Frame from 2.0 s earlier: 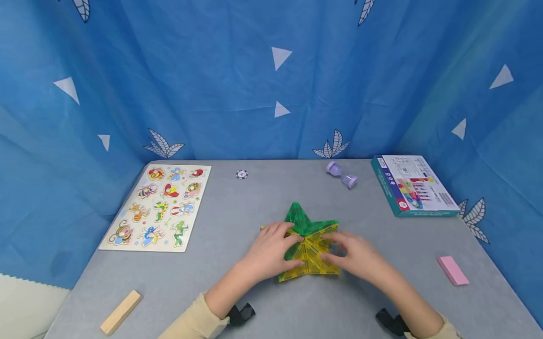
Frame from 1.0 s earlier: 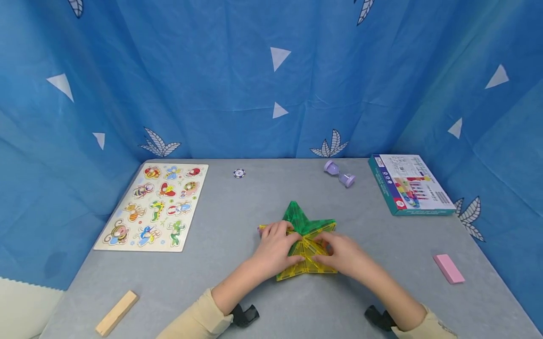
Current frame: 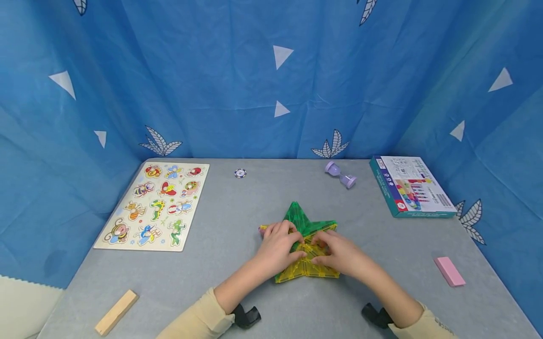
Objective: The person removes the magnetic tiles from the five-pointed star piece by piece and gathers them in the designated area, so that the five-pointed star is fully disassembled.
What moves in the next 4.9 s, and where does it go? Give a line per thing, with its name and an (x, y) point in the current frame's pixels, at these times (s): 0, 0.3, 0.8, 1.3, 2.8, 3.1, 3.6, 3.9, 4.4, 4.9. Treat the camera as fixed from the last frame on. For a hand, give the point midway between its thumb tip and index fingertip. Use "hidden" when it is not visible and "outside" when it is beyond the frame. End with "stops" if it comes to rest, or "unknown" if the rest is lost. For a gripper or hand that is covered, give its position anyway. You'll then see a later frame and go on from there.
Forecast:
yellow triangular magnetic tile: (315, 250) (318, 249) (320, 250) (320, 249) (349, 197) (349, 198) (358, 205) stops
yellow triangular magnetic tile: hidden hidden hidden hidden (326, 259) (326, 259) (326, 259) (326, 257) (342, 260) (331, 190)
right hand: (311, 256) (313, 254) (318, 258) (319, 259) (349, 202) (350, 202) (345, 228) (329, 264) (348, 261) (338, 191)

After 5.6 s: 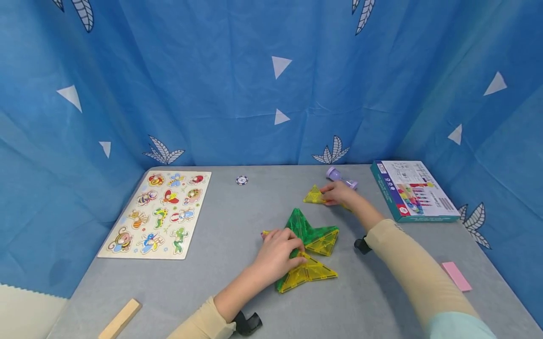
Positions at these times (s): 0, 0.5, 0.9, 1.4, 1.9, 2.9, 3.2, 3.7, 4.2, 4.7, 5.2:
yellow triangular magnetic tile: (316, 271) (316, 271) (315, 270) (315, 270) (373, 235) (387, 241) (392, 243) stops
yellow triangular magnetic tile: (296, 276) (296, 276) (296, 276) (296, 276) (296, 276) (296, 276) (296, 276) (296, 275) (301, 274) (324, 247) (291, 179)
right hand: (321, 196) (330, 206) (318, 271) (321, 274) (379, 238) (357, 245) (309, 266) (302, 274) (310, 274) (334, 244) (296, 178)

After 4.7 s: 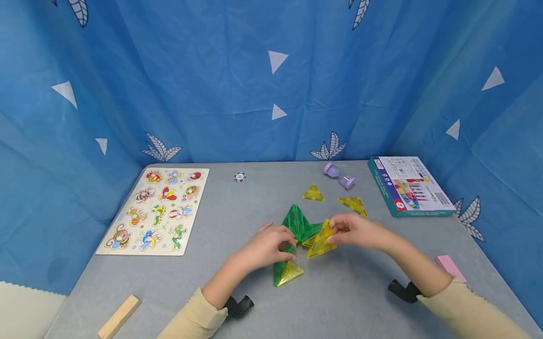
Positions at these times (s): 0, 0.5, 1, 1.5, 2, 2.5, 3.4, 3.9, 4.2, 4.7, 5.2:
yellow triangular magnetic tile: (322, 242) (288, 175) (281, 188) stops
yellow triangular magnetic tile: (290, 272) (290, 272) (290, 272) (290, 272) (290, 272) (286, 270) (289, 274) (288, 275) (292, 275) (299, 275) (327, 259)
left hand: (296, 258) (296, 259) (296, 261) (295, 260) (292, 257) (287, 257) (287, 258) (286, 260) (286, 261) (286, 265) (286, 265)
right hand: (331, 239) (293, 174) (287, 183) (299, 179) (293, 272) (286, 277) (281, 282) (278, 284) (284, 280) (295, 282) (327, 264)

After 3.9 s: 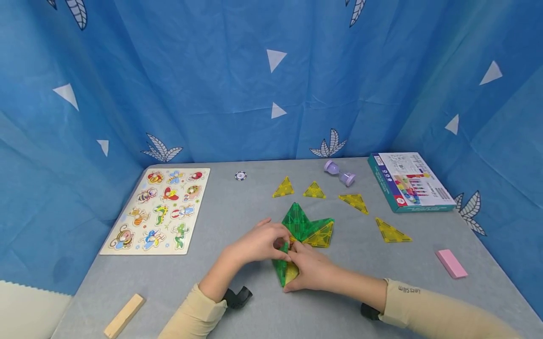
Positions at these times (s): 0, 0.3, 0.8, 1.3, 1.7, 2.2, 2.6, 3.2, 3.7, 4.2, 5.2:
yellow triangular magnetic tile: (291, 272) (295, 272) (302, 271) (330, 255) (354, 220) stops
green triangular magnetic tile: (280, 268) (284, 268) (290, 268) (293, 265) (292, 266) (293, 265) (293, 263) (301, 250) (311, 224) (282, 195) (243, 202)
left hand: (289, 257) (288, 258) (289, 262) (289, 262) (288, 262) (288, 261) (288, 260) (290, 254) (283, 241) (280, 238) (279, 236)
right hand: (282, 281) (287, 277) (298, 279) (330, 260) (353, 222) (347, 219) (300, 263) (310, 259) (321, 234) (289, 206) (249, 202)

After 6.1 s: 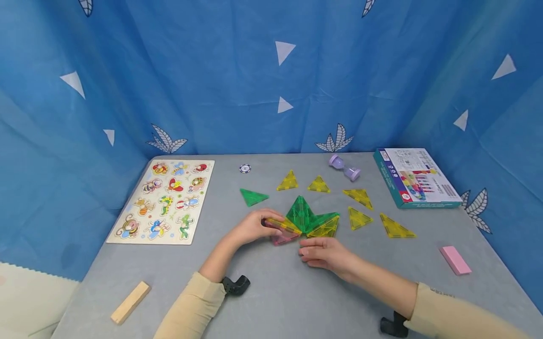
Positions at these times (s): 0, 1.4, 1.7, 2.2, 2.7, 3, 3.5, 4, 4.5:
pink triangular magnetic tile: (285, 238) (289, 240) (287, 240) (289, 241) (288, 242) (286, 250) (362, 247) stops
left hand: (283, 229) (287, 234) (295, 220) (295, 224) (291, 226) stops
right hand: (301, 249) (293, 239) (293, 238) (292, 243) (292, 243) (291, 250) (371, 242) (376, 240) (344, 241)

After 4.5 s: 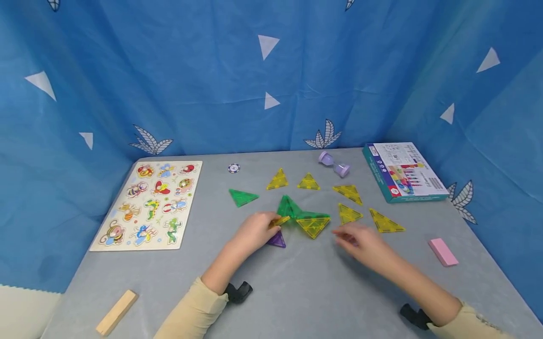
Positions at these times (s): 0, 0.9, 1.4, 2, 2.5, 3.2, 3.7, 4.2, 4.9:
yellow triangular magnetic tile: (282, 220) (279, 220) (274, 217) (244, 213) (207, 211) stops
purple triangular magnetic tile: (278, 240) (278, 240) (272, 238) (273, 237) (273, 237) (273, 237) (278, 238) (270, 242) (225, 243)
left hand: (281, 225) (280, 223) (274, 224) (239, 213) (201, 205) (260, 229) (279, 239) (269, 245) (223, 246)
right hand: (335, 239) (274, 245) (277, 245) (276, 245) (277, 245) (276, 245) (290, 223) (299, 223) (299, 222)

